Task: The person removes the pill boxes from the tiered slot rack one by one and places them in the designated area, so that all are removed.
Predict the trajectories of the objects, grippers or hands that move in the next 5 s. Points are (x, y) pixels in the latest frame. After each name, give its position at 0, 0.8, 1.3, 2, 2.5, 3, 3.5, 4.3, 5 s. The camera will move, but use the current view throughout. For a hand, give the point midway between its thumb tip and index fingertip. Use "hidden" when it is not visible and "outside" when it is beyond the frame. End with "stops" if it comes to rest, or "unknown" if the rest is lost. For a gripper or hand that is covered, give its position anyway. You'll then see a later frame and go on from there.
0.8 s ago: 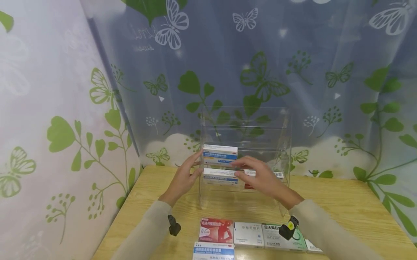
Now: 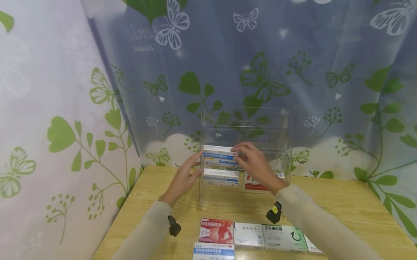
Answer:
blue and white pill box with orange stripe: (220, 156) (224, 151) (239, 155) (256, 210) (262, 250) (259, 256) (258, 257) (257, 259) (255, 259)
right hand: (231, 153) (236, 148) (253, 149) (270, 195) (275, 231) (271, 243) (270, 245) (270, 248) (255, 247)

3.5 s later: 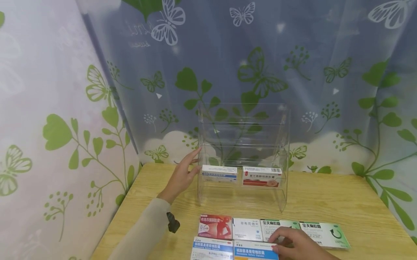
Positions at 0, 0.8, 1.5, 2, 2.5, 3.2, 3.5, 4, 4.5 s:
right hand: (268, 240) (267, 242) (253, 242) (253, 251) (249, 249) outside (229, 259) (239, 195) (234, 170)

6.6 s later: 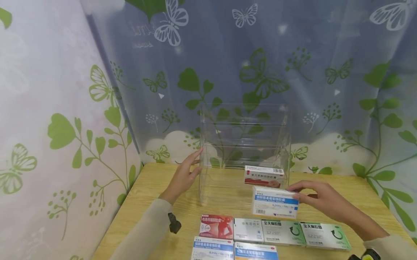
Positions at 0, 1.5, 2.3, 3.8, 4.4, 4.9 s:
blue and white pill box: (276, 203) (302, 255) stops
right hand: (285, 189) (308, 242) (289, 243) (283, 255) (283, 227) (274, 176)

